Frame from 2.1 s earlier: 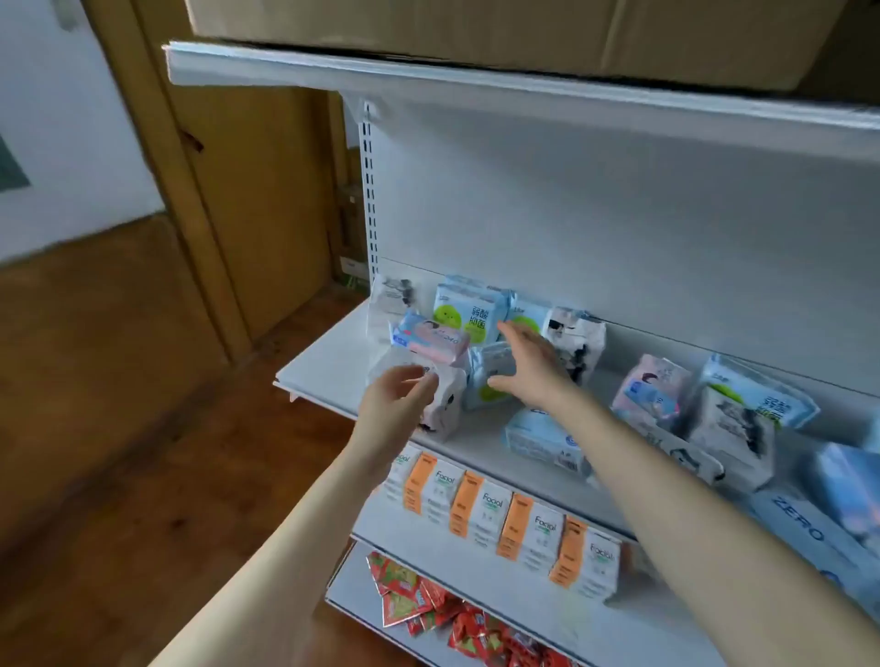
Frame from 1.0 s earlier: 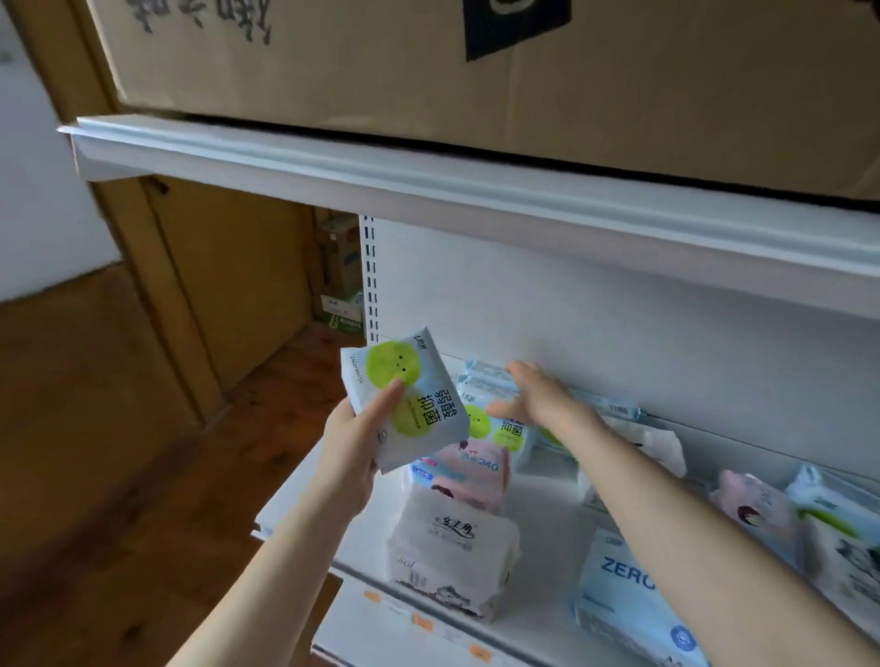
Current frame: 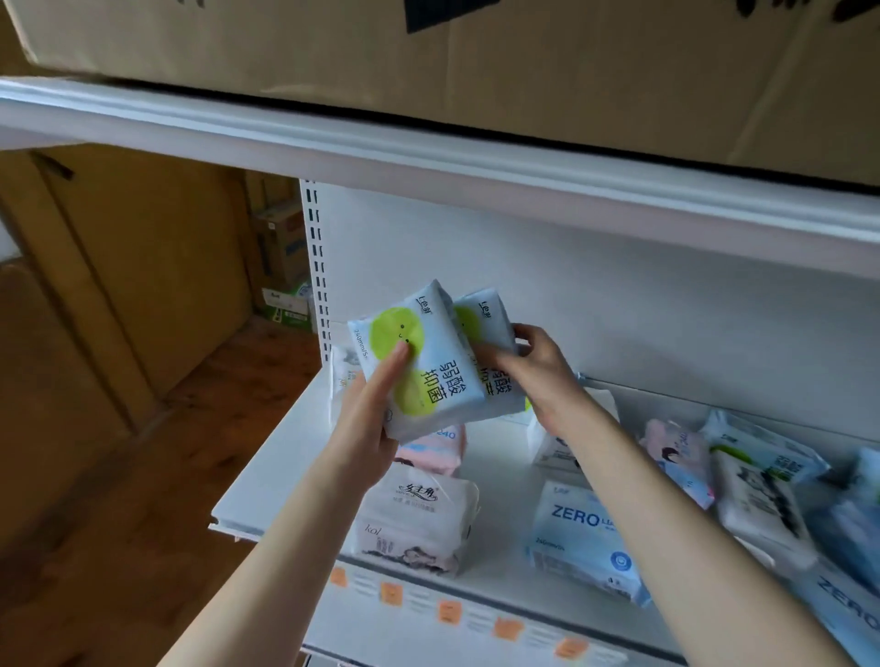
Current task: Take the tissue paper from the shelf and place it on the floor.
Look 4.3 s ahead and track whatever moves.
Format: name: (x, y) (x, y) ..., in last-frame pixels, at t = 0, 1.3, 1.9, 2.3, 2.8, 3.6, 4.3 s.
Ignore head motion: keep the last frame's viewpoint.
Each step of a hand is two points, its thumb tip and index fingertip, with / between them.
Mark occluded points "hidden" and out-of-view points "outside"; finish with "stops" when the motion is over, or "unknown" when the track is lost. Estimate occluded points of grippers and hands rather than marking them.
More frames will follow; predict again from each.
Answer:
blue tissue pack with green circles: (417, 360) outside outside outside outside hidden hidden
blue tissue pack with green circles: (487, 352) outside outside outside hidden hidden hidden
blue ZERO tissue pack with green circles: (587, 540) (587, 540) (587, 540) (587, 540) (587, 540) (587, 540) (591, 424)
left hand: (420, 347)/(430, 340) outside outside outside outside outside (573, 442)/(532, 437)
right hand: (469, 344)/(492, 325) outside outside outside outside (692, 624)/(681, 605) (622, 444)/(624, 430)

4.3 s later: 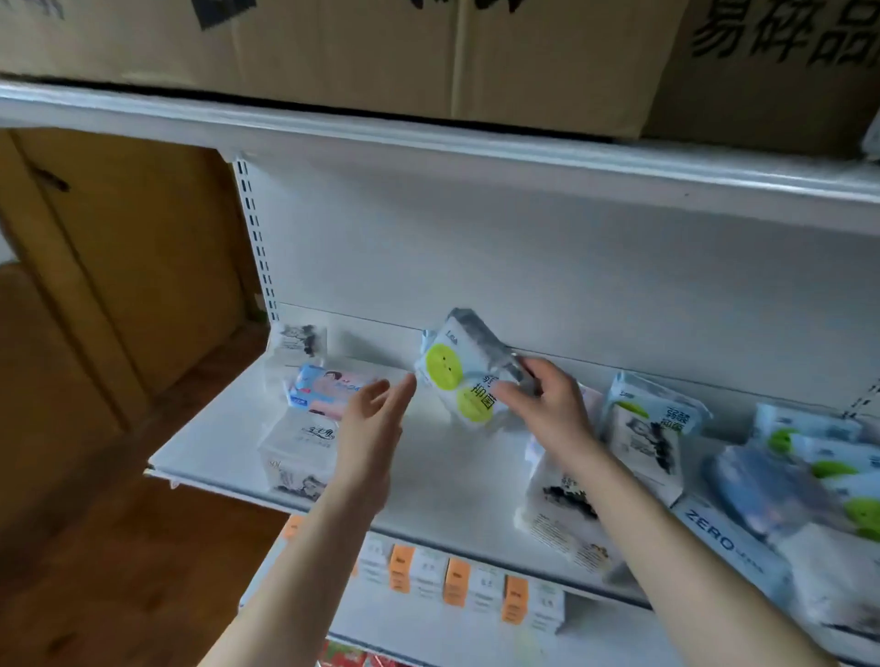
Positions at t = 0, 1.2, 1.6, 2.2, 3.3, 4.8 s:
blue ZERO tissue pack with green circles: (467, 369) (380, 338) (466, 363) (512, 361) (697, 484) outside
blue tissue pack with green circles: (428, 344) (478, 285) (509, 393) (541, 385) (671, 463) outside
blue tissue pack with green circles: (657, 406) (657, 406) (657, 406) (648, 401) (727, 443) outside
blue ZERO tissue pack with green circles: (729, 546) (729, 546) (729, 546) (729, 546) (729, 546) (721, 633)
left hand: (422, 370)/(412, 379) (388, 328)/(382, 327) (504, 358)/(527, 367) (548, 366)/(550, 362) (689, 433)/(732, 443) outside
right hand: (491, 383)/(495, 372) (495, 262)/(503, 271) (530, 345)/(528, 369) (656, 418)/(668, 398) (768, 437)/(743, 441) (767, 624)/(750, 604)

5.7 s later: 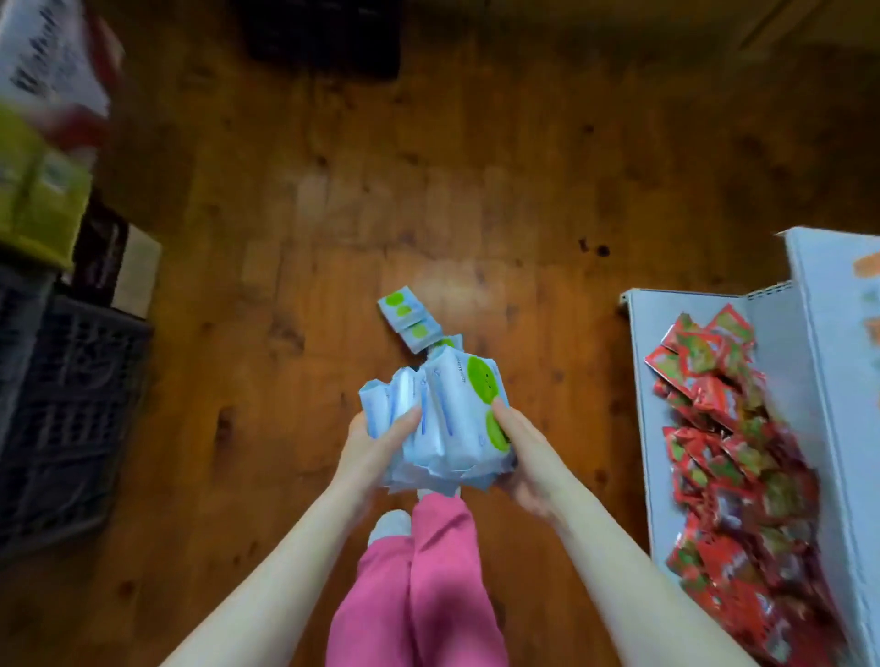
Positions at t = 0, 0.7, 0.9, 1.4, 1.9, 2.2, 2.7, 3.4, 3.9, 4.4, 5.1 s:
blue ZERO tissue pack with green circles: (377, 419) (384, 352) (357, 389) stops
blue tissue pack with green circles: (404, 419) (408, 358) (388, 369) stops
blue tissue pack with green circles: (432, 419) (422, 356) (409, 353) stops
blue ZERO tissue pack with green circles: (470, 410) (435, 342) (427, 355) (427, 355) (427, 355) hidden hidden hidden hidden hidden hidden
left hand: (424, 414)/(415, 409) (388, 355)/(392, 362) (401, 358)/(406, 367) (558, 386)/(547, 386) unknown
right hand: (487, 401)/(469, 407) (433, 362)/(434, 369) (446, 366)/(446, 375) (674, 416)/(643, 415) unknown

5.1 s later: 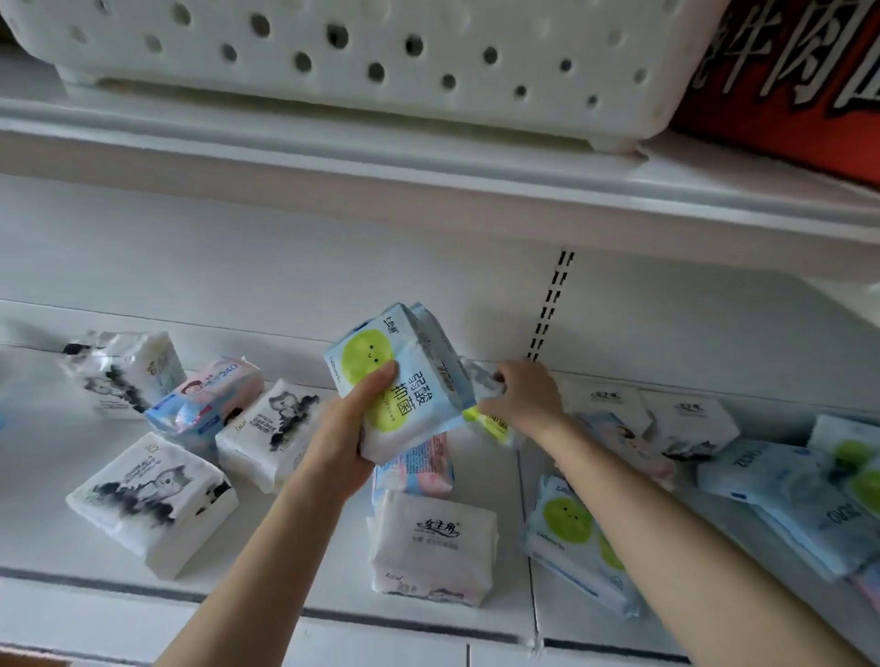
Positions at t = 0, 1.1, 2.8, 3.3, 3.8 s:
blue tissue pack with green circles: (395, 384) (709, 624) hidden outside outside
blue tissue pack with green circles: (440, 355) (729, 564) hidden outside outside
blue tissue pack with green circles: (491, 406) (793, 552) hidden outside outside
blue tissue pack with green circles: (712, 603) (712, 603) outside outside outside
left hand: (405, 373)/(417, 368) (679, 563)/(717, 531) unknown
right hand: (481, 401)/(498, 390) (724, 519)/(723, 509) unknown

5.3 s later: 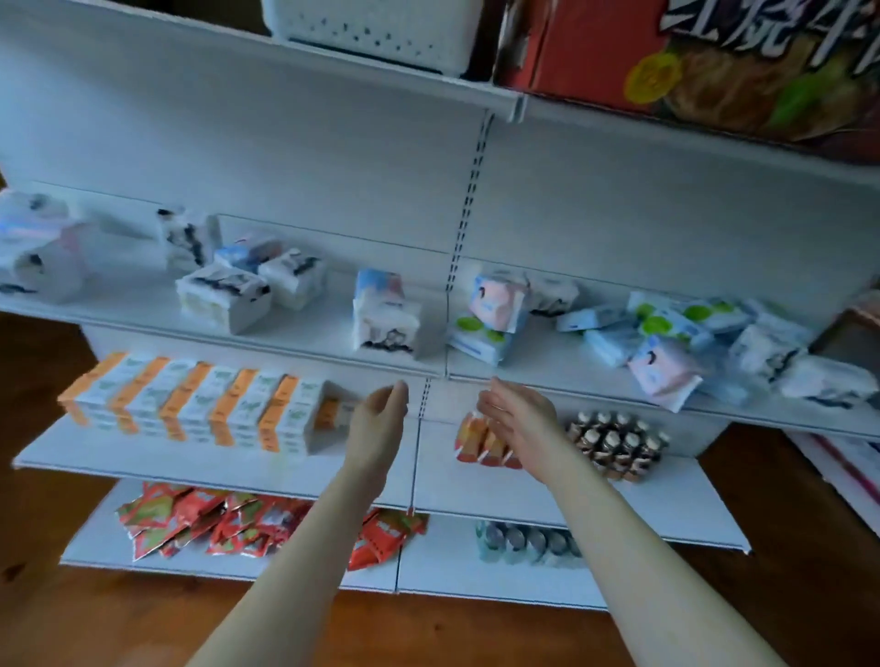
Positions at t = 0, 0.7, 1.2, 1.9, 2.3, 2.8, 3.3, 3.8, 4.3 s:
blue tissue pack with green circles: (480, 338) (490, 332) (535, 347) (585, 331) (619, 314) (606, 316) (628, 318) (612, 325) (622, 329)
blue tissue pack with green circles: (588, 319) (588, 319) (588, 319) (589, 304) (617, 301) (604, 306) (615, 310) (584, 323) (590, 330)
blue tissue pack with green circles: (670, 327) (670, 327) (670, 327) (670, 327) (670, 327) (669, 333) (643, 279) (593, 289) (607, 299)
blue ZERO tissue pack: (615, 344) (615, 344) (615, 344) (615, 344) (615, 344) (615, 344) (615, 344) (616, 346) (622, 325)
left hand: (402, 383)/(413, 400) (478, 322)/(460, 319) (525, 337)/(507, 357) (568, 325)/(566, 330) (600, 288)/(624, 290) (603, 297)/(609, 295) (616, 282)/(619, 285) (583, 276)/(566, 282) (581, 294)/(600, 289)
right hand: (484, 382)/(484, 389) (555, 344)/(554, 350) (534, 341)/(552, 350) (598, 309)/(603, 301) (632, 272)/(634, 278) (660, 327)/(673, 331) (653, 268)/(644, 272) (619, 328)/(625, 327) (619, 312)/(624, 317)

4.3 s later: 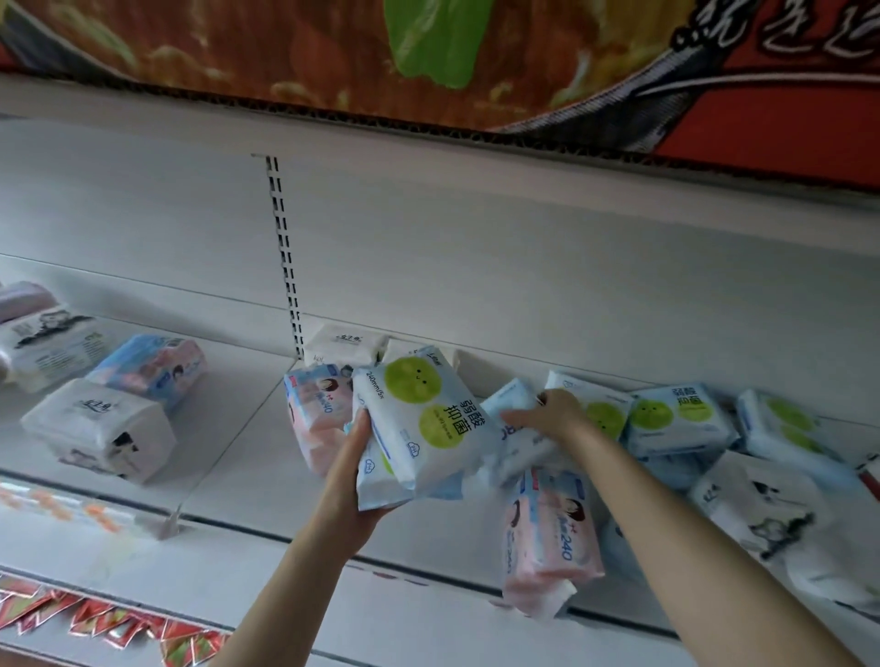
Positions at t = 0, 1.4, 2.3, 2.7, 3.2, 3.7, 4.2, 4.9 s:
blue tissue pack with green circles: (406, 491) (416, 448) hidden hidden outside outside outside hidden
blue tissue pack with green circles: (385, 472) (397, 423) hidden hidden outside outside outside outside
blue tissue pack with green circles: (424, 417) (404, 372) outside outside outside outside stops
blue ZERO tissue pack: (516, 429) (446, 340) outside outside outside outside outside outside
left hand: (371, 408)/(398, 405) (380, 362)/(399, 361) unknown
right hand: (498, 416)/(519, 419) (452, 305)/(446, 338) unknown

